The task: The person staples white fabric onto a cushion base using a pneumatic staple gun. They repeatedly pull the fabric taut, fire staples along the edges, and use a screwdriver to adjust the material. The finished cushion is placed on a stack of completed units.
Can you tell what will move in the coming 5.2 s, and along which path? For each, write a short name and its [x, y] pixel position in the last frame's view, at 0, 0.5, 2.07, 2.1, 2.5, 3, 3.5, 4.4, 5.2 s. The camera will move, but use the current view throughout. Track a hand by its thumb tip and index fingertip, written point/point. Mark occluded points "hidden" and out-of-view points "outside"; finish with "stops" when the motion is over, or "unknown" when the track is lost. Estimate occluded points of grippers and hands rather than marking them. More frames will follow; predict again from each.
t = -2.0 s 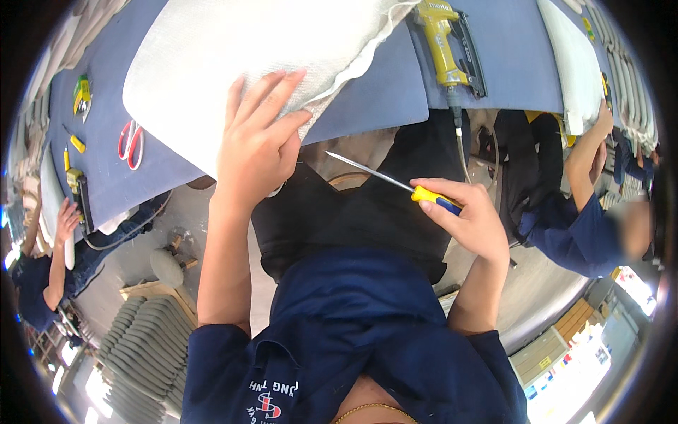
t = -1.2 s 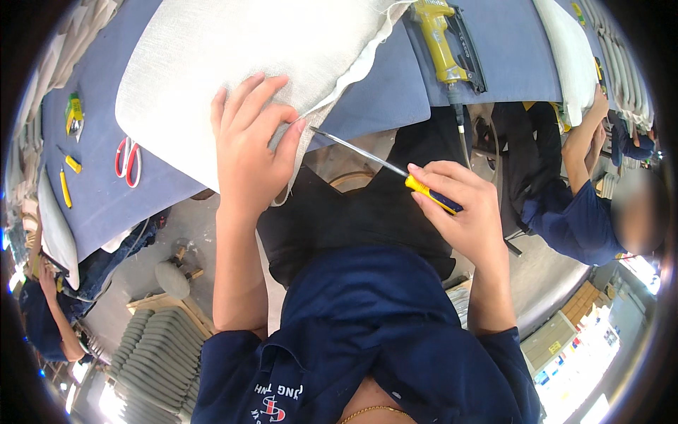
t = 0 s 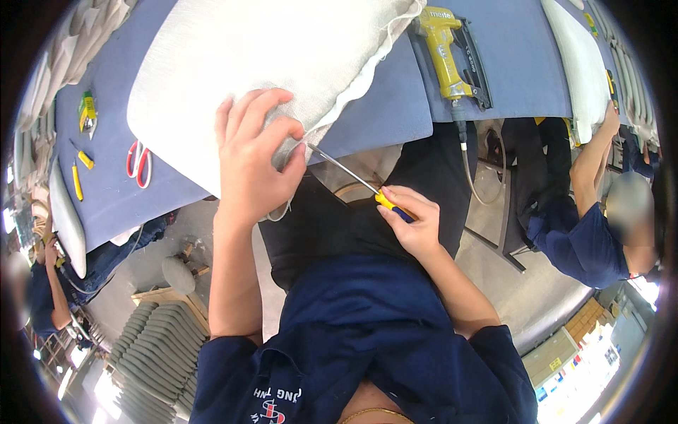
yellow and blue handled screwdriver: [364, 183] [367, 187] [374, 198] [374, 198] [373, 191] [363, 198] [355, 190] [396, 203] [387, 174]
left hand: [294, 147]/[292, 139] [292, 147]/[292, 143] [293, 145]/[291, 144] [293, 145]/[291, 144] [293, 145]/[291, 143] [294, 144]/[291, 143] [294, 143]/[291, 142] [301, 134]/[290, 139] [299, 136]/[289, 140]
right hand: [380, 209]/[382, 193] [381, 215]/[381, 196] [387, 217]/[395, 206] [387, 218]/[395, 206] [385, 213]/[395, 203] [377, 217]/[372, 214] [366, 203]/[354, 211] [423, 228]/[415, 204] [431, 213]/[405, 185]

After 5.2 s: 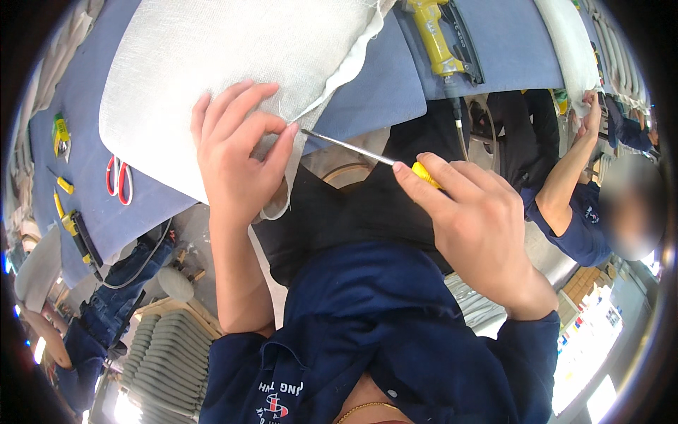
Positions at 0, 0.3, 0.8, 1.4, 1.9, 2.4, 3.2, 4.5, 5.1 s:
white fabric-covered cushion: [233, 58] [234, 56] [241, 46] [244, 44] [244, 43] [242, 44] [234, 52] [232, 63] [232, 58]
yellow and blue handled screwdriver: [386, 160] [387, 165] [353, 169] [354, 171] [346, 179] [342, 174] [421, 179] [388, 154] [360, 166]
right hand: [434, 197]/[406, 171] [424, 194]/[402, 171] [370, 193]/[367, 177] [370, 197]/[367, 178] [357, 208]/[355, 186] [361, 188]/[349, 192] [443, 196]/[439, 174] [435, 184]/[418, 160] [373, 190]/[374, 171]

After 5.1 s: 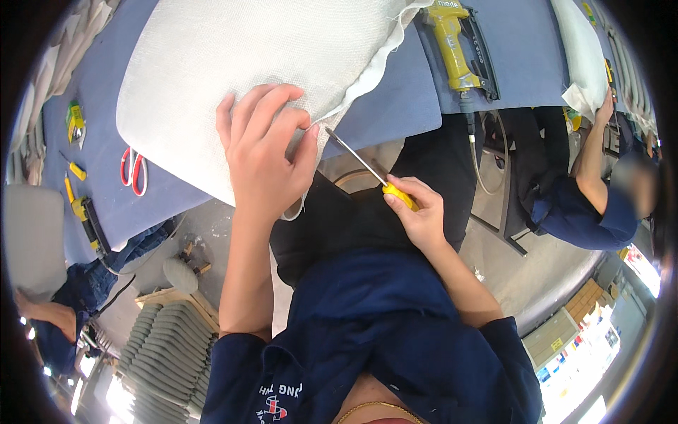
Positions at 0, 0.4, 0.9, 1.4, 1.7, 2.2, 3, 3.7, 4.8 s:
white fabric-covered cushion: [254, 61] [257, 60] [257, 59] [258, 57] [259, 55] [259, 56] [258, 58] [263, 48] [259, 51]
yellow and blue handled screwdriver: [374, 173] [376, 173] [374, 173] [381, 172] [371, 173] [363, 186] [363, 184] [416, 213] [476, 23]
right hand: [385, 197]/[387, 178] [388, 197]/[391, 178] [387, 195]/[390, 177] [397, 193]/[401, 176] [382, 194]/[381, 179] [376, 198]/[362, 194] [381, 185]/[364, 208] [441, 207]/[434, 205] [497, 54]/[494, 41]

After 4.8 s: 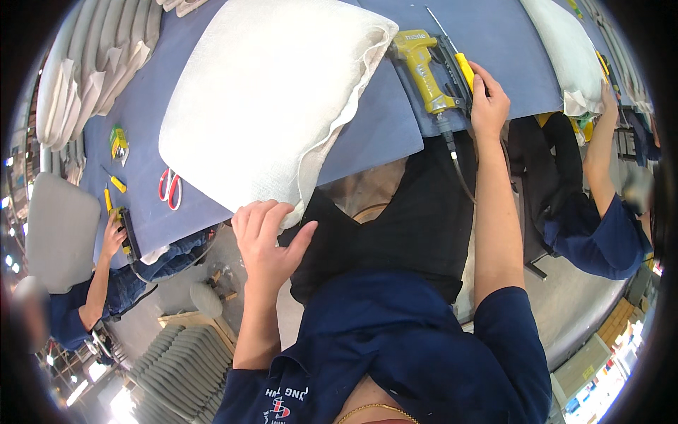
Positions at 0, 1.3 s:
white fabric-covered cushion: [267, 98] [124, 80]
left hand: [306, 220]/[287, 211] [50, 131]/[67, 117]

